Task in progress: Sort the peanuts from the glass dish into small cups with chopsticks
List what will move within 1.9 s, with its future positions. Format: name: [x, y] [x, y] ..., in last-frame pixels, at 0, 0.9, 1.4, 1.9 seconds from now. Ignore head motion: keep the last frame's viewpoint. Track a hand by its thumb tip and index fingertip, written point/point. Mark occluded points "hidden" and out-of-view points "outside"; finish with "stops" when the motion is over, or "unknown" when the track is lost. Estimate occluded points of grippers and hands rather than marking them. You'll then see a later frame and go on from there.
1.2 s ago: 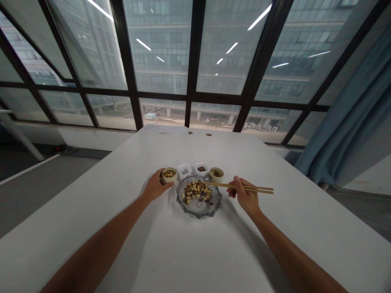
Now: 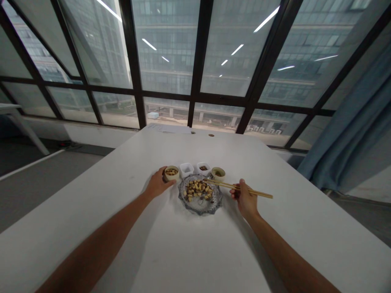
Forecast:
pair of wooden chopsticks: [237, 188] [238, 190] [241, 189] [252, 183]
right hand: [242, 179]/[236, 186] [236, 182]/[228, 189] [240, 180]/[234, 187] [255, 173]/[242, 179]

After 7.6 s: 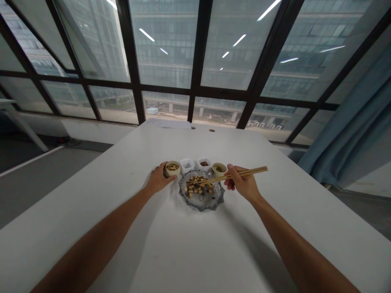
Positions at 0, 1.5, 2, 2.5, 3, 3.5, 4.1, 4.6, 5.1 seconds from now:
pair of wooden chopsticks: [231, 177] [239, 189] [242, 193] [239, 195] [240, 191] [242, 191] [213, 171] [238, 175] [231, 179]
right hand: [228, 165]/[225, 176] [241, 178]/[237, 187] [240, 182]/[233, 189] [239, 185]/[230, 190] [246, 181]/[235, 187] [247, 181]/[235, 187] [206, 167]/[205, 173] [224, 167]/[226, 181] [218, 172]/[223, 185]

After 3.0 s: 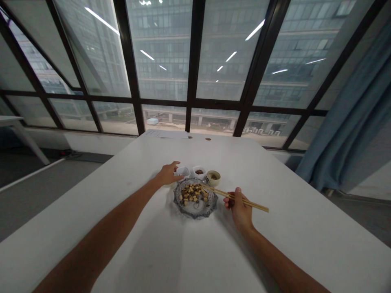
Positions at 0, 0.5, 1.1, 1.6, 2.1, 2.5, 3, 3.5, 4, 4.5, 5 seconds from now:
pair of wooden chopsticks: [234, 199] [236, 198] [207, 179] [229, 182] [223, 186] [223, 189] [225, 187] [217, 192] [212, 194] [220, 193] [218, 196]
left hand: [183, 178]/[181, 164] [183, 177]/[183, 162] [185, 178]/[183, 165] [187, 176]/[183, 167] [171, 178]/[166, 168] stops
right hand: [238, 187]/[229, 194] [239, 188]/[229, 194] [201, 175]/[200, 181] [216, 175]/[219, 188] [210, 180]/[216, 192] [214, 182]/[218, 195] [216, 179]/[219, 192] [206, 185]/[211, 196] [204, 187]/[207, 197] [207, 186]/[210, 195] [205, 191]/[209, 199]

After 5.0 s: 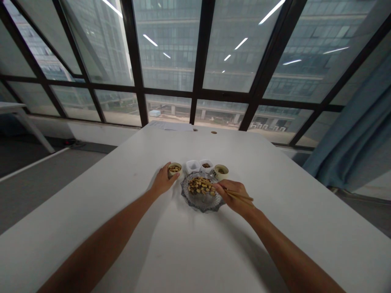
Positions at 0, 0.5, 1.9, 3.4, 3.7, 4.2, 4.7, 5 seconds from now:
pair of wooden chopsticks: [227, 191] [233, 178] [243, 174] [248, 175] [240, 178] [241, 180] [229, 183] [237, 183]
left hand: [177, 174]/[172, 163] [177, 174]/[171, 163] [178, 174]/[170, 163] [207, 172]/[207, 155] [207, 171]/[207, 154] [205, 169]/[202, 157] [177, 171]/[171, 159] [178, 174]/[170, 162]
right hand: [214, 185]/[217, 194] [233, 167]/[231, 175] [246, 163]/[244, 173] [255, 166]/[244, 172] [237, 168]/[231, 173] [239, 166]/[234, 182] [220, 177]/[221, 187] [227, 175]/[227, 186]

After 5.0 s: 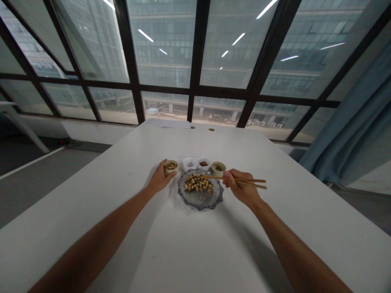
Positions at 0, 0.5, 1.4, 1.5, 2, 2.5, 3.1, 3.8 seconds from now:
pair of wooden chopsticks: [233, 180] [231, 181] [229, 180] [231, 179] [229, 185] [227, 191] [227, 191] [232, 175]
right hand: [224, 172]/[224, 183] [221, 175]/[223, 186] [221, 173]/[221, 183] [224, 170]/[224, 180] [216, 182]/[218, 187] [212, 185]/[212, 188] [212, 185]/[212, 190] [239, 164]/[232, 174]

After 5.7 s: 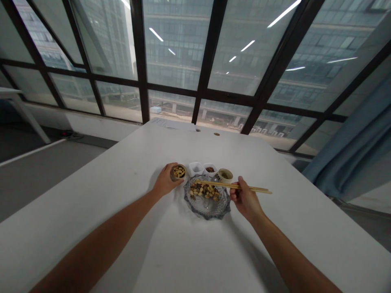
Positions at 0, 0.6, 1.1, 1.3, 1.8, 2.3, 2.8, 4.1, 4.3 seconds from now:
pair of wooden chopsticks: [233, 186] [243, 202] [254, 181] [258, 181] [270, 183] [276, 184] [273, 183] [238, 193] [239, 191]
left hand: [182, 179]/[178, 165] [182, 178]/[176, 164] [195, 173]/[193, 155] [197, 173]/[200, 156] [201, 171]/[196, 155] [223, 183]/[228, 166] [221, 181]/[221, 166] [179, 174]/[172, 163] [179, 174]/[173, 163]
right hand: [239, 174]/[235, 185] [235, 191]/[228, 200] [264, 172]/[255, 180] [267, 171]/[257, 179] [275, 171]/[261, 179] [285, 172]/[266, 181] [275, 169]/[259, 181] [230, 184]/[229, 193] [231, 182]/[228, 190]

